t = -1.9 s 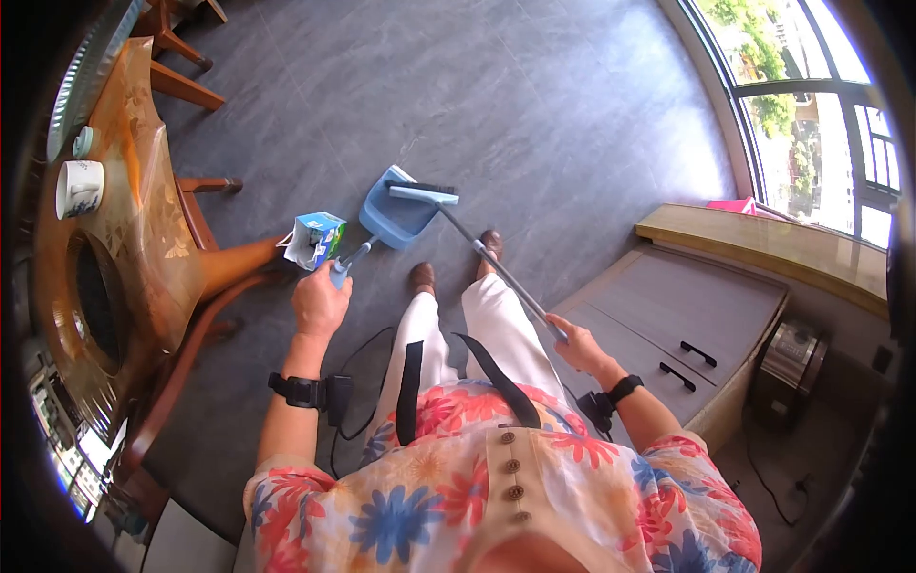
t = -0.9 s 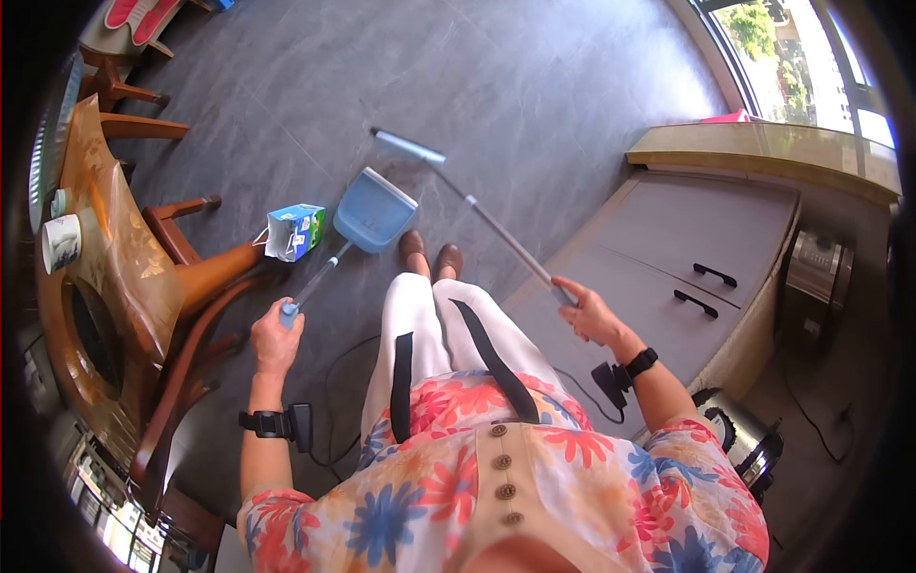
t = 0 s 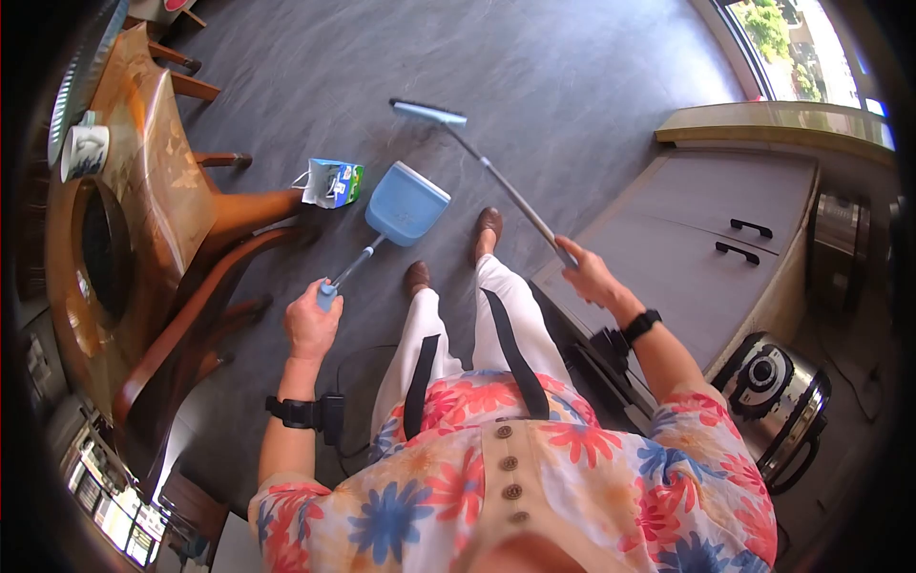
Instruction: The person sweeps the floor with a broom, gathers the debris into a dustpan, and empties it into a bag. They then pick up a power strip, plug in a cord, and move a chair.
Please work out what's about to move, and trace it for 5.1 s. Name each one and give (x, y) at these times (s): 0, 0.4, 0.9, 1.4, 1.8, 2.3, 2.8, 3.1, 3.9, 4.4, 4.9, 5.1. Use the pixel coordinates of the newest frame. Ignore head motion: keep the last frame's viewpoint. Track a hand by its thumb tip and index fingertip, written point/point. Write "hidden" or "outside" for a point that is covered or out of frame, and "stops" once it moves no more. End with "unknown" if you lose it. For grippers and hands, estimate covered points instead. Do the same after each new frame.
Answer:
blue broom with metal handle: (484, 162) (449, 269) (549, 254) (525, 282) (575, 250) (479, 318) (494, 254) (485, 243) (472, 190) (501, 224) (549, 259) (553, 250)
blue long-handled dustpan: (405, 206) (391, 230) (388, 244) (404, 240) (421, 233) (420, 232) (458, 227) (456, 225) (456, 225) (456, 225) (460, 243) (467, 233)
blue and green paper bag: (332, 183) (332, 183) (332, 183) (332, 183) (332, 183) (332, 183) (332, 183) (332, 183) (326, 181) (330, 245) (378, 326) (398, 298)
left hand: (340, 298)/(328, 280) (328, 334)/(318, 316) (318, 352)/(310, 334) (340, 349)/(332, 330) (364, 339)/(354, 322) (376, 334)/(365, 314) (453, 342)/(448, 310) (422, 315)/(424, 285) (338, 195)/(340, 180) (356, 273)/(358, 267) (452, 380)/(430, 334) (462, 359)/(440, 336)
right hand: (572, 277)/(559, 244) (541, 373)/(531, 338) (551, 360)/(560, 329) (559, 394)/(561, 363) (574, 337)/(579, 309) (550, 427)/(547, 396) (526, 384)/(526, 368) (504, 364)/(508, 354) (490, 332)/(497, 328) (529, 342)/(531, 340) (578, 343)/(580, 340) (585, 335)/(588, 335)

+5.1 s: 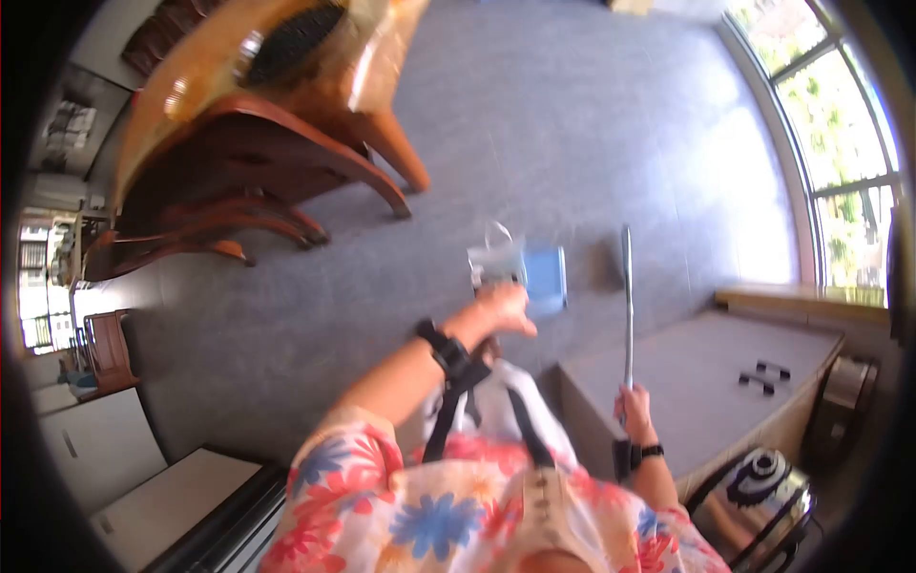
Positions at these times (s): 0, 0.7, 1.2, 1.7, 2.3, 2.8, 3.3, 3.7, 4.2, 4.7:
blue broom with metal handle: (628, 301) (592, 315) (383, 348) (242, 339) (178, 362) (137, 327) (122, 287) (109, 276) (105, 249) (107, 240)
blue long-handled dustpan: (542, 281) (446, 298) (331, 346) (271, 376) (233, 381) (192, 377) (167, 357) (142, 337) (122, 304) (112, 279)
blue and green paper bag: (497, 265) (369, 324) (277, 418) (230, 434) (201, 436) (169, 411) (146, 384) (126, 360) (111, 324) (103, 297)
left hand: (531, 334)/(516, 312) (391, 387)/(378, 377) (269, 428)/(269, 427) (221, 445)/(224, 445) (188, 443)/(192, 446) (151, 414)/(156, 418) (133, 384)/(136, 389) (114, 358)/(117, 362) (100, 319)/(102, 321) (94, 295)/(96, 297)
right hand: (622, 387)/(623, 389) (596, 385)/(599, 392) (435, 435)/(438, 433) (282, 381)/(287, 365) (190, 361)/(197, 357) (142, 330)/(147, 327) (129, 294)/(130, 292) (113, 277)/(113, 275) (109, 251)/(110, 250) (111, 239)/(113, 236)

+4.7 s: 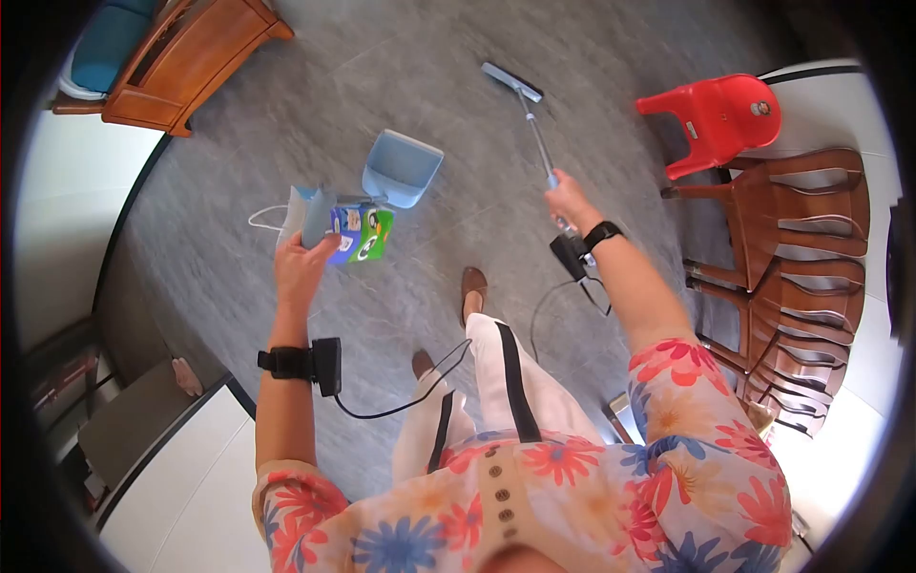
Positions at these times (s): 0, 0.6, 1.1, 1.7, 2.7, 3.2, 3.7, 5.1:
blue broom with metal handle: (530, 117) (512, 172) (599, 194) (652, 79) outside outside outside outside
blue long-handled dustpan: (401, 170) (393, 126) (451, 60) outside outside outside outside outside
blue and green paper bag: (341, 231) (343, 186) (376, 122) (479, 22) outside outside outside (290, 15)
left hand: (332, 235)/(328, 237) (344, 173)/(343, 176) (419, 92)/(420, 95) outside outside outside outside outside
right hand: (551, 200)/(553, 175) (568, 321)/(570, 284) (596, 322)/(607, 298) (687, 165)/(683, 158) outside outside outside outside

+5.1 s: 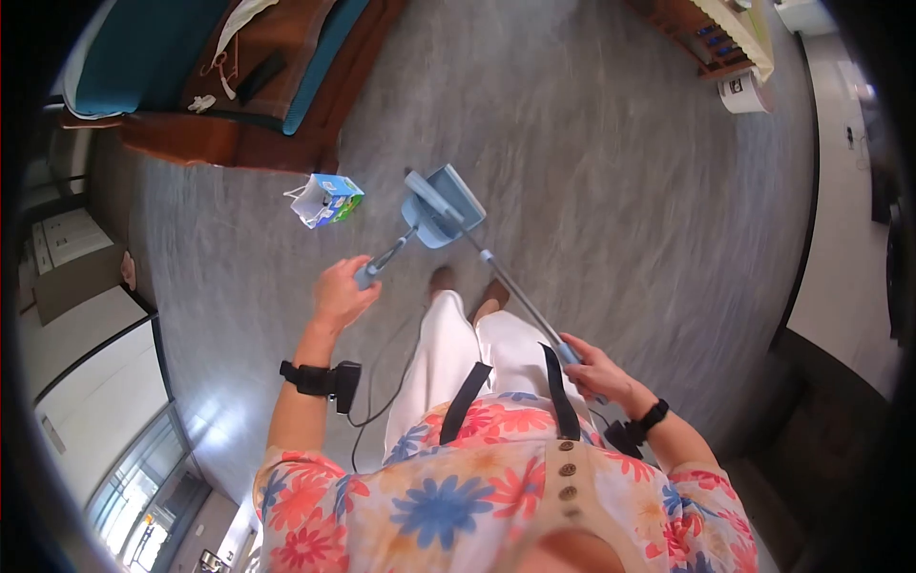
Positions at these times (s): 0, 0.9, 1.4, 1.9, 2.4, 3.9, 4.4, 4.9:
blue broom with metal handle: (485, 255) (602, 109) outside outside outside outside outside outside
left hand: (377, 284)/(367, 259) (393, 169)/(366, 144) unknown
right hand: (570, 372)/(565, 338) (748, 144)/(725, 126) outside outside outside unknown

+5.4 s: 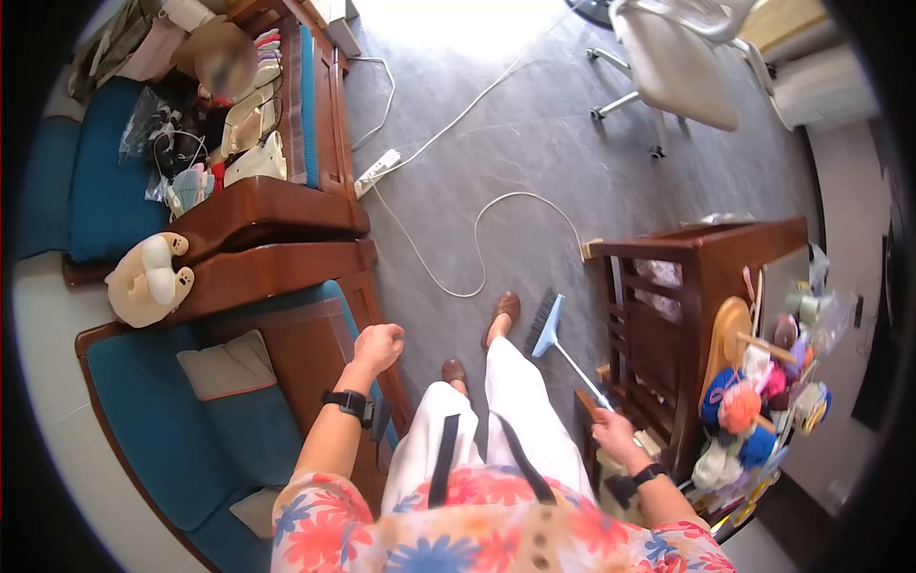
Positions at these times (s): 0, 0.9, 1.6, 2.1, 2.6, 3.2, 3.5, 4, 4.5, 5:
white power strip: (376, 172) (376, 172) (376, 172) (404, 177) (431, 189) (439, 190) (444, 165) (419, 61) outside outside
white charging cable: (478, 244) (478, 244) (472, 246) (470, 244) (480, 239) (483, 196) (507, 200) (522, 94) outside outside
white fan power cord: (472, 105) (472, 105) (472, 105) (472, 105) (472, 105) (472, 105) (472, 105) (472, 105) (472, 105) outside
left hand: (397, 342)/(400, 334) (392, 217)/(395, 211) (383, 214)/(383, 212) (430, 214)/(430, 216) (413, 213)/(405, 191) (425, 211)/(417, 200) (421, 190)/(418, 174) (388, 101)/(387, 76) outside outside
right hand: (596, 428)/(597, 411) (501, 361)/(500, 349) (493, 353)/(494, 342) (493, 358)/(494, 347) (500, 347)/(498, 336) (487, 213)/(495, 190) (504, 212)/(505, 205) (537, 78)/(531, 59) outside outside

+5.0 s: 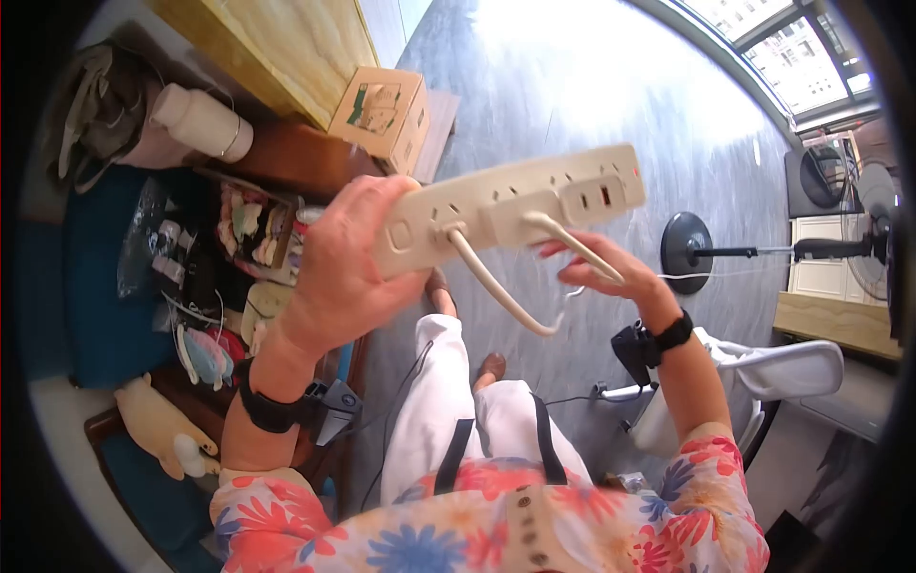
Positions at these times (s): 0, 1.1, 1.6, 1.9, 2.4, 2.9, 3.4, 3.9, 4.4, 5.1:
white power strip: (508, 209) (376, 79) (370, 98) (372, 108) (391, 110) stops
white charging cable: (584, 254) (494, 66) (478, 88) (469, 102) (466, 120) (402, 131) (235, 159) (144, 188) (194, 175) (210, 154)
white fan power cord: (572, 294) (484, 80) (464, 119) (452, 138) (415, 95) (442, 110) (490, 103) (417, 100) (379, 79) (309, 55)
left hand: (414, 259)/(414, 191) (378, 94)/(355, 90) (377, 115)/(349, 116) (385, 130)/(357, 121) (505, 162)/(507, 153) (357, 153)/(378, 158) (215, 130)/(242, 130) (137, 176)/(144, 170) (183, 170)/(197, 158) (205, 128)/(227, 122)
right hand: (560, 270)/(545, 250) (478, 30)/(476, 45) (465, 61)/(466, 79) (458, 80)/(461, 98) (413, 54)/(405, 73) (445, 67)/(435, 80) (428, 102)/(436, 110) (384, 88)/(388, 90) (397, 98)/(397, 98) (365, 214)/(338, 198)

